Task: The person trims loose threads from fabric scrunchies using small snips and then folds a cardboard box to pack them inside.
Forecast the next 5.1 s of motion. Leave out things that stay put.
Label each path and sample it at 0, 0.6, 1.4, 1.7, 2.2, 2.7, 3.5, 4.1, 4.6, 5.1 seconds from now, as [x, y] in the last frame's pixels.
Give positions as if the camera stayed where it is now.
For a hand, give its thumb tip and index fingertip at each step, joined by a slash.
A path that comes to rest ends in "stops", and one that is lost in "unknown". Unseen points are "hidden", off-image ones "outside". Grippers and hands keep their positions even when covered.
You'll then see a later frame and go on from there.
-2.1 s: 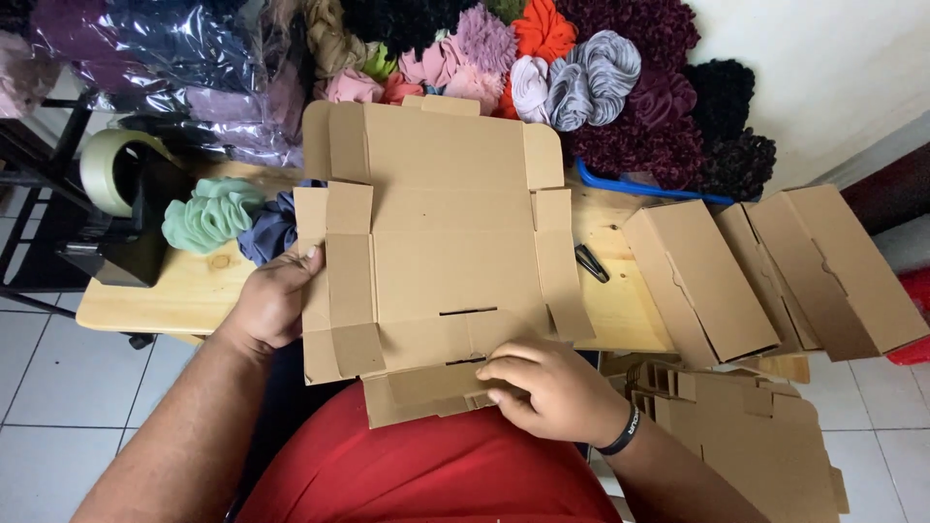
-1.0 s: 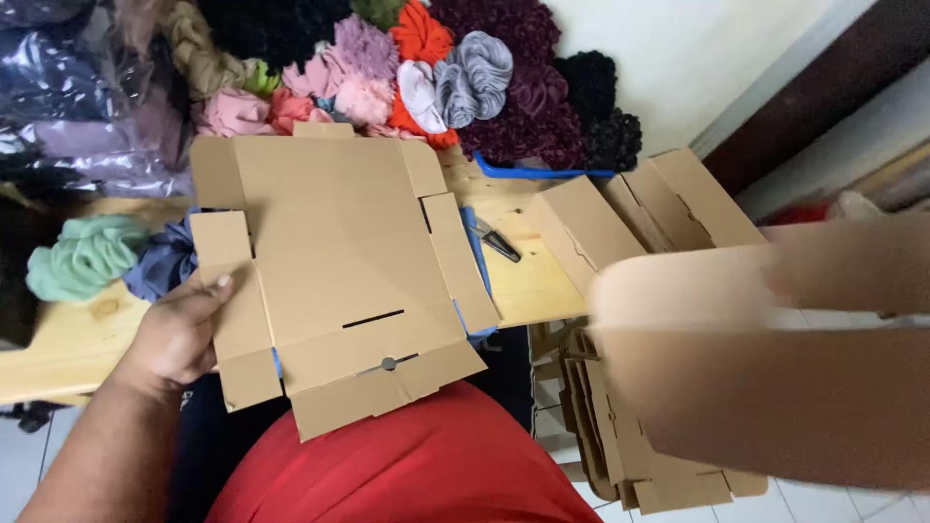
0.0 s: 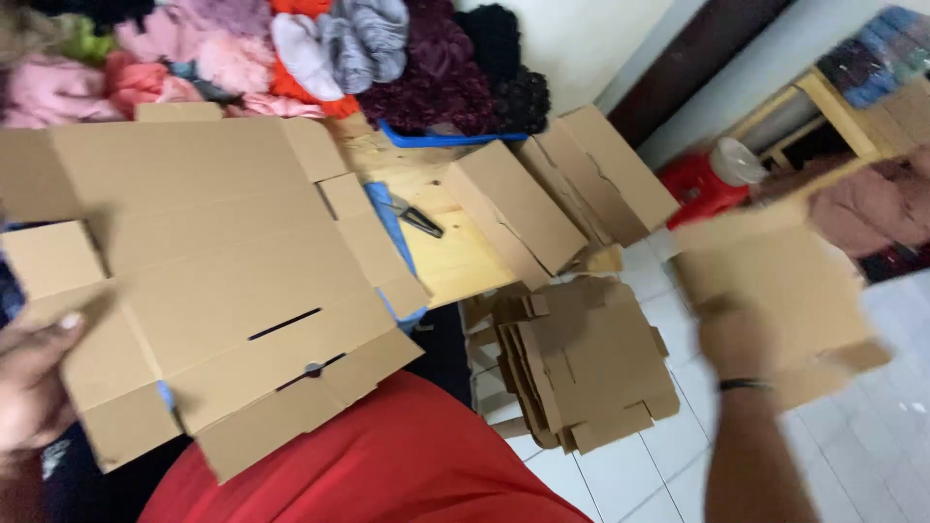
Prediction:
brown cardboard mailer box: [211, 276] [222, 289] [296, 290] [425, 69] [327, 278] [338, 254] [313, 269] [312, 263] [270, 308] [301, 276]
flat cardboard box blank: [777, 305] [591, 367] hidden hidden hidden hidden [586, 303] stops
slate blue scrunchie: outside outside outside outside outside [12, 286] [236, 231] [227, 253] stops
mint green scrunchie: outside outside outside outside outside outside outside outside [282, 260] [345, 219]
left hand: [83, 324]/[106, 280] [92, 340]/[108, 295] outside unknown
right hand: [714, 312]/[714, 328] [503, 390]/[507, 391] [480, 215]/[513, 113] [555, 231]/[546, 236] [401, 347]/[389, 353] [457, 310]/[455, 309] [423, 344]/[423, 351] [457, 316]/[447, 326] [380, 290]/[355, 230] [355, 216]/[364, 185]

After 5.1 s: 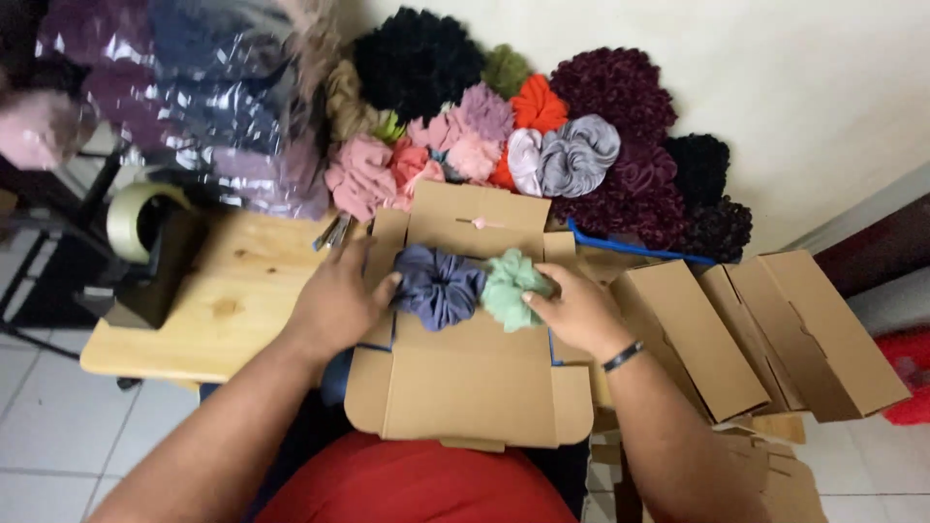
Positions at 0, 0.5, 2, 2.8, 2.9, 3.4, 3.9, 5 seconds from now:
brown cardboard mailer box: [469, 327] [474, 319] [449, 307] [445, 338] [445, 342] [442, 342] [446, 344] [436, 352]
mint green scrunchie: [514, 289] [492, 304] [492, 304] [492, 304] [492, 304] [492, 304] [492, 304] [543, 364]
left hand: [403, 283]/[381, 236] [373, 282]/[364, 255] [402, 295]/[386, 219] [401, 265]/[386, 249] [406, 279]/[378, 240] [404, 278]/[392, 250] [380, 216]/[389, 235] [418, 280]/[427, 240]
right hand: [527, 291]/[541, 265] [569, 291]/[581, 253] [491, 274]/[509, 232] [497, 262]/[497, 253] [498, 259]/[498, 244] [514, 239]/[509, 226] [526, 229]/[505, 226] [473, 317]/[449, 314]

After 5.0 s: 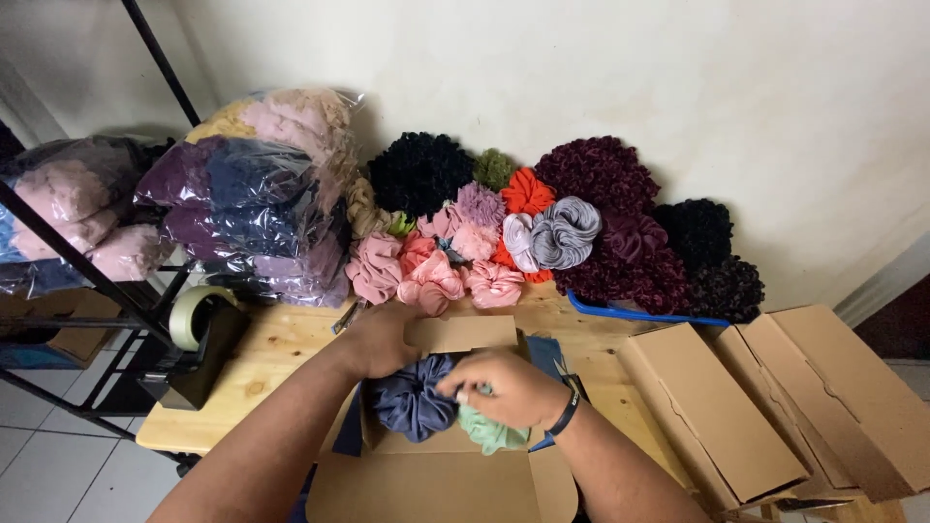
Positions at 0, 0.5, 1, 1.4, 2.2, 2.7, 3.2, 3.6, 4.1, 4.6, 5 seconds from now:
brown cardboard mailer box: [443, 426] [450, 429] [447, 431] [444, 428] [440, 429] [440, 429] [440, 429] [438, 419] [441, 419] [459, 410] [462, 404]
slate blue scrunchie: [413, 398] [413, 398] [438, 379] [441, 396] [425, 381] [367, 389] [318, 401] [294, 483] stops
mint green scrunchie: [491, 421] [478, 416] [478, 416] [478, 416] [467, 445] [470, 415] [470, 376] [386, 390] stops
left hand: [419, 354]/[429, 316] [414, 347]/[414, 333] [433, 416]/[430, 388] [441, 383]/[438, 348] [416, 438]/[424, 418] [370, 422]/[383, 391] [350, 424]/[377, 390] [383, 417]/[393, 333] [392, 398]/[387, 332] [380, 355]/[374, 361] [390, 469]/[388, 448]
right hand: [462, 386]/[440, 384] [474, 341]/[477, 335] [474, 339]/[485, 335] [474, 341]/[489, 340] [473, 428]/[485, 433] [493, 455]/[482, 416] [507, 379]/[491, 354] [481, 400]/[502, 331] [544, 466]/[553, 465] [522, 476]/[514, 440] [533, 378]/[526, 311]

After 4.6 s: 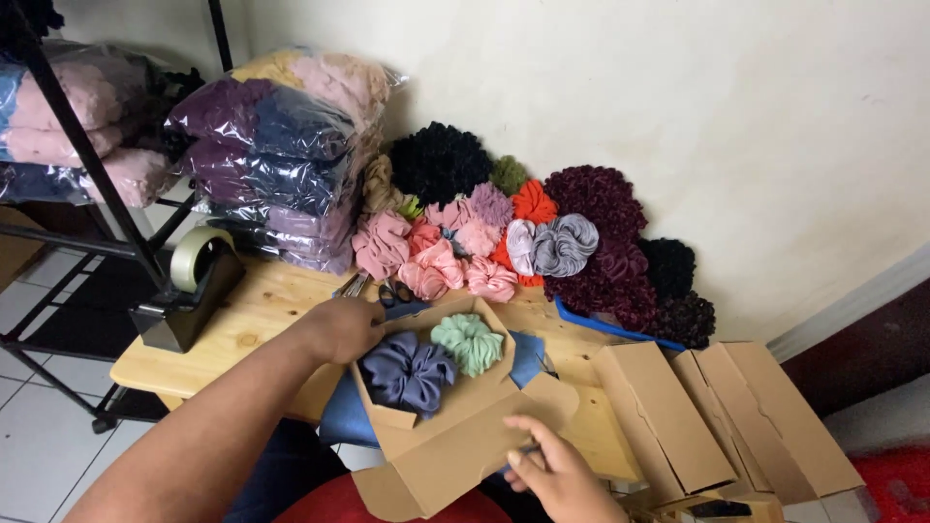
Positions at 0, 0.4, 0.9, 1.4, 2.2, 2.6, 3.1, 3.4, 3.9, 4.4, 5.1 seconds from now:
brown cardboard mailer box: [453, 389] [461, 383] [431, 386] [434, 385] [439, 376] [445, 365] [438, 363] [430, 373] [429, 379] [441, 383] [440, 380]
left hand: [385, 327]/[374, 332] [388, 434]/[385, 415] [406, 445]/[418, 429] [371, 317]/[367, 302] [360, 330]/[370, 311] [372, 339]/[374, 304] [369, 323]/[373, 300] [368, 302]/[383, 288] [365, 361]/[376, 350] [416, 418]/[418, 383] [415, 402]/[413, 394]
right hand: [515, 452]/[505, 421] [536, 366]/[535, 306] [468, 363]/[443, 316] [509, 396]/[517, 369] [536, 368]/[516, 343] [541, 339]/[516, 320] [522, 373]/[535, 328] [518, 383]/[503, 357] [476, 418]/[479, 384] [448, 423]/[450, 392] [454, 411]/[449, 400]

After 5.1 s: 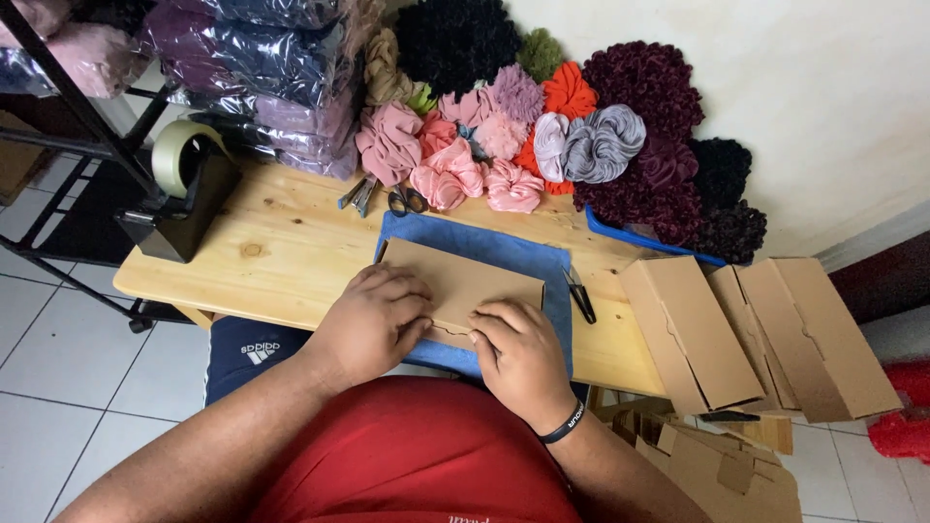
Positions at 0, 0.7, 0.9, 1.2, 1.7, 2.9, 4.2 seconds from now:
brown cardboard mailer box: [458, 298] [455, 298] [454, 299] [460, 270] [466, 273] [727, 330] [747, 321]
left hand: [432, 320]/[429, 312] [382, 299]/[361, 236] [381, 303]/[371, 241] [397, 276]/[376, 215] [405, 269]/[392, 214] [377, 268]/[399, 243] [387, 268]/[392, 246]
right hand: [473, 331]/[467, 320] [499, 358]/[516, 284] [496, 359]/[512, 289] [512, 324]/[548, 248] [525, 297]/[558, 246] [709, 381]/[741, 337] [560, 312]/[565, 282]

